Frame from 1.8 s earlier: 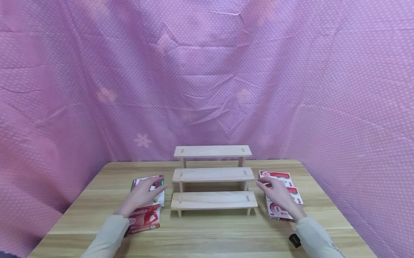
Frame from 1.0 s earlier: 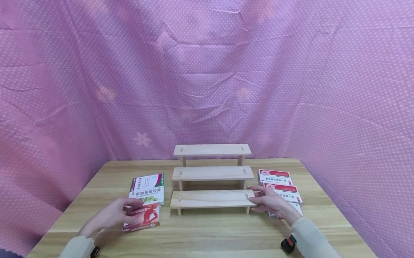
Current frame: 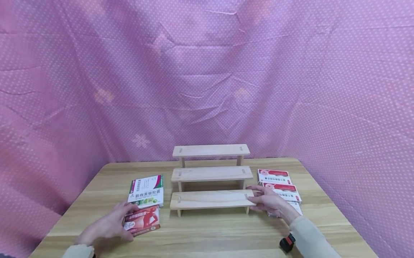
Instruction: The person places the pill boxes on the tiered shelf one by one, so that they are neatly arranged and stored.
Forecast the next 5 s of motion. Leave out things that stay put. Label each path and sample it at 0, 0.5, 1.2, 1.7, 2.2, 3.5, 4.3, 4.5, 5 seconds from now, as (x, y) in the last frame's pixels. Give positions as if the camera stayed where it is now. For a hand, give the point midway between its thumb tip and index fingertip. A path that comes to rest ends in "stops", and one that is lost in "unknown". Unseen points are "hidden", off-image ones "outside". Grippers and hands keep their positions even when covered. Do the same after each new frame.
red pill box: (142, 219) (142, 207) (154, 175) (172, 164) (186, 153) (210, 148) (221, 148) (223, 147) (225, 148)
left hand: (134, 224) (135, 210) (148, 178) (161, 168) (175, 157) (200, 149) (211, 147) (212, 146) (215, 148)

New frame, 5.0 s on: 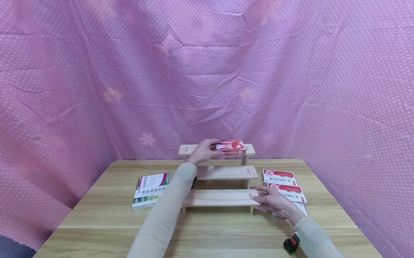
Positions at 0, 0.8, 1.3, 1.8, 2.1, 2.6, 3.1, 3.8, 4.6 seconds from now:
left hand: (220, 147) (223, 146) (223, 146) (220, 146) (215, 146) (200, 150) (188, 161) (166, 175) (151, 188)

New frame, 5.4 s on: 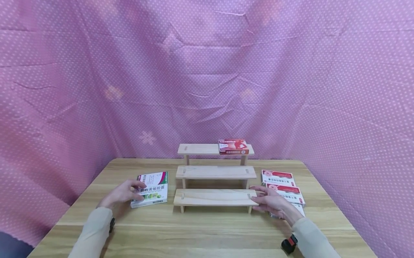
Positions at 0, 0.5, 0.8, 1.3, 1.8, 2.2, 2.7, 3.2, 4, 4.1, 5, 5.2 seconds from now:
white pill box with green plant picture: (149, 196) (150, 195) (151, 196) (151, 196) (153, 196) (153, 184) (153, 173) (155, 160) (167, 151) (168, 151) (188, 149) (191, 147)
left hand: (142, 193) (142, 194) (142, 197) (141, 199) (142, 198) (142, 188) (142, 178) (144, 166) (157, 158) (159, 159) (176, 154) (179, 152)

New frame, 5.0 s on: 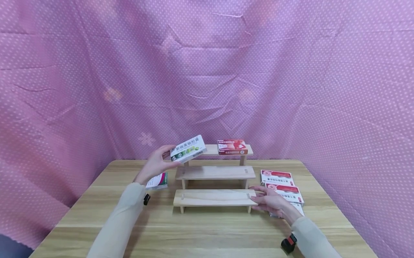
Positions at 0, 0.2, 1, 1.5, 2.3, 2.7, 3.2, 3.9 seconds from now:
white pill box with green plant picture: (188, 149) (191, 148) (200, 149) stops
left hand: (175, 154) (178, 152) (187, 149) (188, 148) (189, 148) (187, 147) (179, 149) (168, 154)

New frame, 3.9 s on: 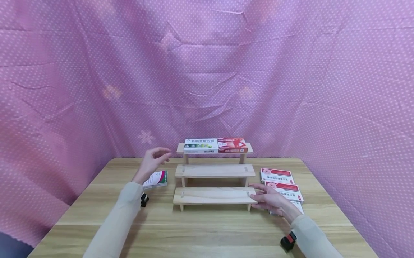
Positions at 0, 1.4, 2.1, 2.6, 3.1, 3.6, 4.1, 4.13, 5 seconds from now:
white pill box with magenta and green stripes: (155, 179) (154, 179) (154, 179) (155, 181) (152, 175) (155, 167) (156, 167) (157, 167) (166, 171)
left hand: (168, 153) (150, 176) (149, 182) (147, 184) (146, 178) (147, 170) (147, 170) (147, 170) (155, 173)

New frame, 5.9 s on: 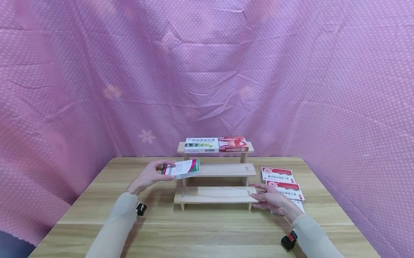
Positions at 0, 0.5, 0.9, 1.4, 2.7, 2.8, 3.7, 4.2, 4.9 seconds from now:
white pill box with magenta and green stripes: (182, 169) (192, 170) (196, 170) (199, 170) (203, 168) stops
left hand: (172, 171) (181, 172) (187, 172) (189, 171) (193, 169) (193, 169) (194, 169) (194, 168) (183, 163)

